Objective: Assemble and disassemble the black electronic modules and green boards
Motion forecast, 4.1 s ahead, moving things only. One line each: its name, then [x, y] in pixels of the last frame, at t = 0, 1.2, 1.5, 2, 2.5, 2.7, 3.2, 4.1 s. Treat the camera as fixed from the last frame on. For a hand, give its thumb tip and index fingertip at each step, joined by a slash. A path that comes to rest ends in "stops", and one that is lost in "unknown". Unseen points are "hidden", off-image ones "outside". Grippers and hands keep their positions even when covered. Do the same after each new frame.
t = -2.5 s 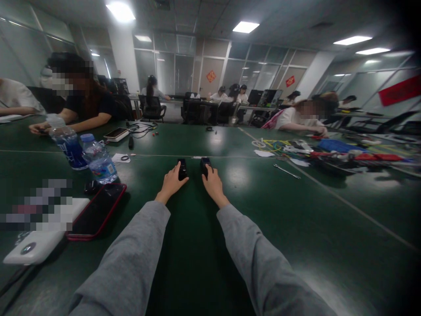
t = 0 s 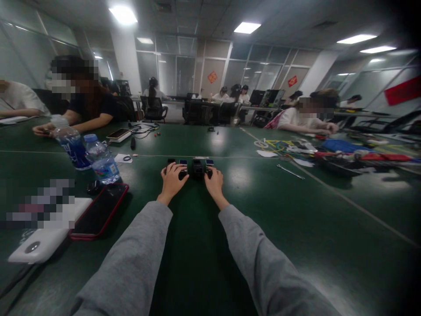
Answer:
left hand: [188, 175]/[187, 168] [171, 169]/[173, 165] [170, 170]/[173, 166] [171, 170]/[174, 166] [172, 170]/[174, 165] [187, 174]/[189, 170] [188, 177]/[192, 172] [172, 168]/[175, 164]
right hand: [207, 174]/[209, 168] [211, 175]/[213, 168] [212, 175]/[214, 167] [201, 174]/[200, 167] [206, 171]/[207, 163] [212, 172]/[218, 166] stops

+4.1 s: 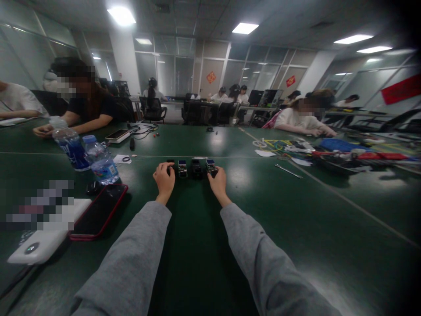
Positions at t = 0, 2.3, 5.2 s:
black module cover: [196, 169] [196, 169] [313, 246]
left hand: [170, 168]/[174, 165] [165, 170]/[163, 175] [165, 170]/[164, 175]
right hand: [210, 174]/[214, 167] [279, 216]/[284, 193] [305, 258]/[305, 232]

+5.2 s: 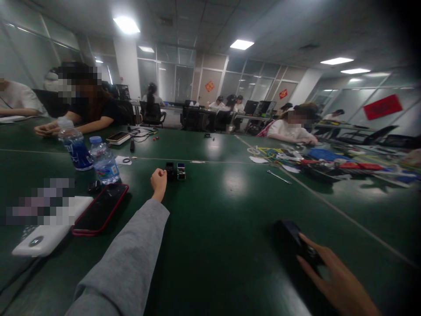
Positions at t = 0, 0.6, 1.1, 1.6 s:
black module cover: [297, 243] [199, 170] stops
right hand: [290, 254]/[291, 231] [197, 178]/[202, 167] [181, 187]/[179, 173] [182, 187]/[182, 177]

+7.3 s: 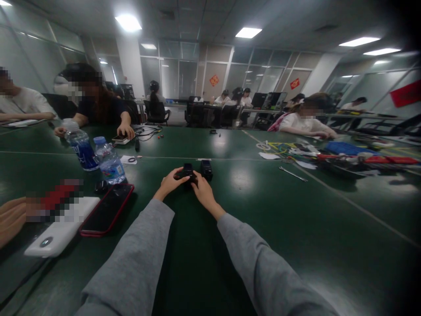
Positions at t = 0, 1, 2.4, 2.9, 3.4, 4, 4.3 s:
black module cover: [188, 172] [186, 169] [186, 169] [185, 169] [185, 169] [170, 160] [173, 168]
left hand: [188, 177]/[183, 168] [188, 177]/[184, 174] [190, 178]/[184, 174] [192, 182]/[190, 167] [192, 180]/[191, 168] [177, 170]/[175, 159] [178, 175]/[177, 166]
right hand: [194, 183]/[194, 171] [207, 177]/[207, 173] [213, 175]/[217, 174] [213, 177]/[218, 168] [213, 177]/[217, 169] [203, 173]/[207, 163] [198, 178]/[202, 171]

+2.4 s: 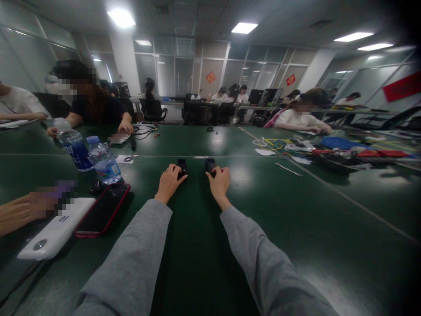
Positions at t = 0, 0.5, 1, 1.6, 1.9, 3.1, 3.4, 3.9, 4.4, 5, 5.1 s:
black module cover: [182, 167] [181, 167] [182, 167] [166, 158] [170, 166] [172, 166] [171, 166] [171, 164] [171, 167] stops
black module cover: [210, 167] [210, 167] [210, 167] [199, 161] [195, 168] stops
left hand: [186, 176]/[181, 172] [189, 180]/[186, 165] [189, 178]/[187, 166] [174, 168]/[171, 157] [175, 174]/[174, 164] [174, 175]/[177, 166] [171, 174]/[177, 167] [179, 173]/[183, 166] [169, 171]/[173, 163] [166, 172]/[171, 166] [165, 172]/[171, 166]
right hand: [210, 172]/[214, 171] [210, 174]/[215, 165] [210, 175]/[213, 166] [199, 170]/[204, 161] [195, 176]/[199, 168] stops

